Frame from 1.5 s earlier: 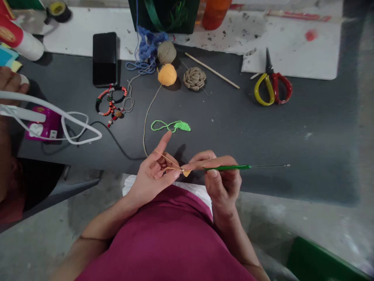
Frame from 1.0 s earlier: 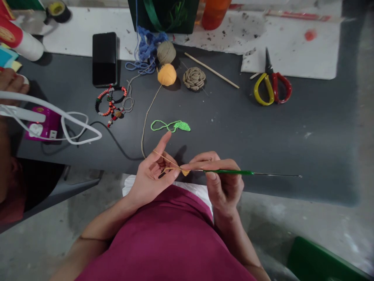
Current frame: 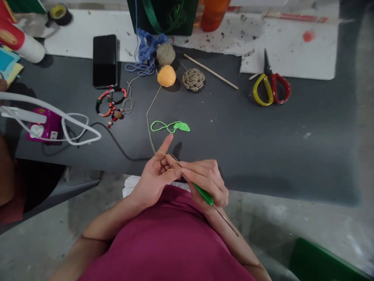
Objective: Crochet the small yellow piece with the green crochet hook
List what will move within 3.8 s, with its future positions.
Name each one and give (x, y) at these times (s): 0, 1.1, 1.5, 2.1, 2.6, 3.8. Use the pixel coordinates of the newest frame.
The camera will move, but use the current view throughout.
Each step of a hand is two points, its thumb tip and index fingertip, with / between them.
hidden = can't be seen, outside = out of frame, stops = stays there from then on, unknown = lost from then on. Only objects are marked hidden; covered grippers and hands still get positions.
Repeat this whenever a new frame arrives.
green crochet hook: (205, 195) (221, 167) (213, 189) (227, 173) (223, 162) (216, 177)
left hand: (184, 170)/(175, 135) (180, 167)/(184, 145) (185, 167)/(175, 138) (182, 167)/(177, 142) (182, 167)/(180, 148) (189, 169)/(178, 136)
right hand: (186, 174)/(181, 172) (199, 168)/(196, 166) (186, 173)/(185, 170) (205, 168)/(202, 167) (210, 163)/(204, 162) (195, 171)/(196, 168)

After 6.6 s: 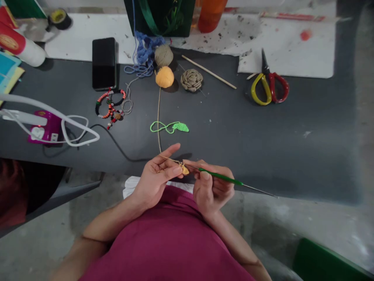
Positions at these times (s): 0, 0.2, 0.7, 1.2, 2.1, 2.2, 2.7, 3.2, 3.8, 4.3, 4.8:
green crochet hook: (226, 179) (230, 175) (212, 163) (216, 162) (209, 170) (209, 167) (209, 164) (209, 170) (224, 227) outside (223, 186)
small yellow crochet piece: (185, 169) (183, 170) (187, 176) (186, 168) (183, 164) (183, 163) (186, 166) (183, 167) (187, 217) (191, 202) (194, 189)
left hand: (184, 168)/(180, 146) (183, 167)/(180, 148) (188, 174)/(188, 154) (188, 171)/(184, 146) (182, 161)/(178, 143) (182, 161)/(180, 149) (186, 165)/(180, 140) (186, 171)/(178, 140) (187, 215)/(185, 166) (186, 265)/(165, 211) (195, 194)/(194, 154)
right hand: (201, 172)/(201, 169) (209, 170)/(204, 168) (203, 163)/(197, 163) (201, 161)/(200, 160) (186, 163)/(188, 160) (185, 163)/(188, 160) (190, 162)/(190, 161) (189, 167)/(189, 165) (195, 215)/(195, 216) outside (206, 185)/(203, 185)

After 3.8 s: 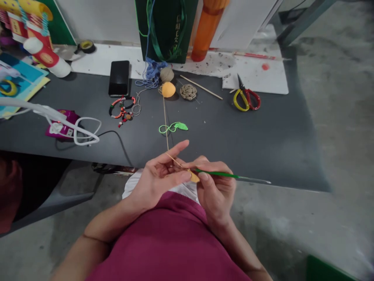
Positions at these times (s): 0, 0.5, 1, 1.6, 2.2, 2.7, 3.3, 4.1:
green crochet hook: (222, 175) (245, 254) (219, 155) (218, 150) (211, 145) (215, 142) (217, 142) (224, 148)
small yellow crochet piece: (194, 177) (196, 170) (197, 164) (195, 155) (191, 150) (190, 150) (187, 154) (186, 155)
left hand: (194, 175)/(190, 143) (196, 205)/(183, 148) (198, 167)/(195, 142) (195, 158)/(188, 134) (190, 151)/(186, 131) (186, 150)/(185, 130) (184, 153)/(183, 131) (179, 154)/(181, 130)
right hand: (200, 174)/(200, 171) (209, 217)/(204, 211) (207, 157)/(204, 157) (200, 151)/(196, 149) (200, 145)/(199, 145) (202, 145)/(199, 145) (205, 145)/(201, 147) (203, 152)/(201, 149)

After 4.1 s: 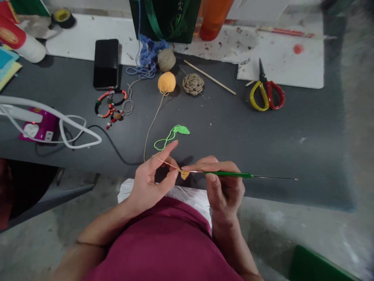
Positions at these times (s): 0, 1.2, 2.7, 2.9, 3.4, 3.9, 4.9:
green crochet hook: (235, 175) (219, 201) (209, 202) (212, 192) (234, 180) (220, 177) (232, 176)
left hand: (176, 170)/(179, 141) (185, 173)/(184, 148) (186, 174)/(179, 146) (187, 174)/(182, 149) (185, 175)/(183, 151) (187, 178)/(184, 153) (183, 175)/(184, 157)
right hand: (206, 174)/(204, 171) (193, 184)/(191, 182) (188, 180)/(187, 181) (192, 178)/(192, 179) (215, 177)/(210, 175) (201, 174)/(198, 172) (215, 175)/(209, 173)

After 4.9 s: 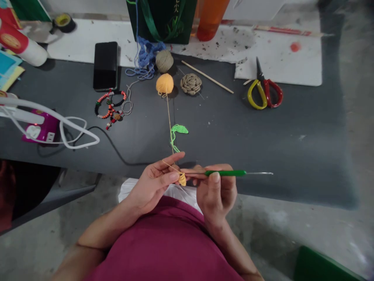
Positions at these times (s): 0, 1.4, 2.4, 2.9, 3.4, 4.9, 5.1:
green crochet hook: (229, 173) (231, 178) (222, 177) (212, 200) (209, 188) (219, 172) (217, 177)
small yellow crochet piece: (182, 180) (182, 178) (191, 182) (186, 175) (186, 169) stops
left hand: (181, 173)/(183, 155) (181, 172)/(180, 154) (191, 188)/(188, 150) (186, 169)/(179, 144) (187, 170)/(182, 146) (186, 175)/(179, 141) (186, 174)/(179, 142)
right hand: (213, 173)/(207, 171) (210, 175)/(205, 172) (207, 177)/(198, 176) (184, 179)/(190, 177) (188, 173)/(189, 171) (198, 170)/(194, 166) (197, 172)/(192, 168)

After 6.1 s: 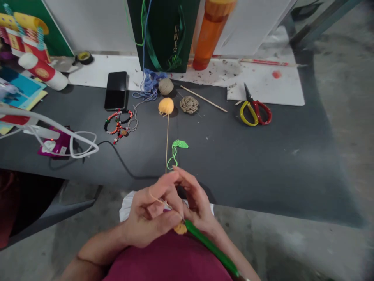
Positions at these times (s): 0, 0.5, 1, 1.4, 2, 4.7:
green crochet hook: (212, 248) (196, 263) (176, 214) (170, 200) (159, 206) (202, 180)
small yellow crochet piece: (181, 228) (181, 255) (156, 197) (154, 185) (147, 186) (181, 172)
yellow yarn ball: (166, 106) (155, 125) (160, 126) (170, 133) (193, 128) (153, 107)
left hand: (182, 213)/(175, 173) (192, 248)/(198, 199) (159, 184)/(162, 156) (158, 174)/(161, 153) (153, 174)/(160, 155) (189, 162)/(191, 147)
right hand: (172, 197)/(172, 169) (206, 172)/(203, 165) (231, 175)/(254, 167) (256, 178)/(302, 160) (285, 167)/(296, 146) unknown

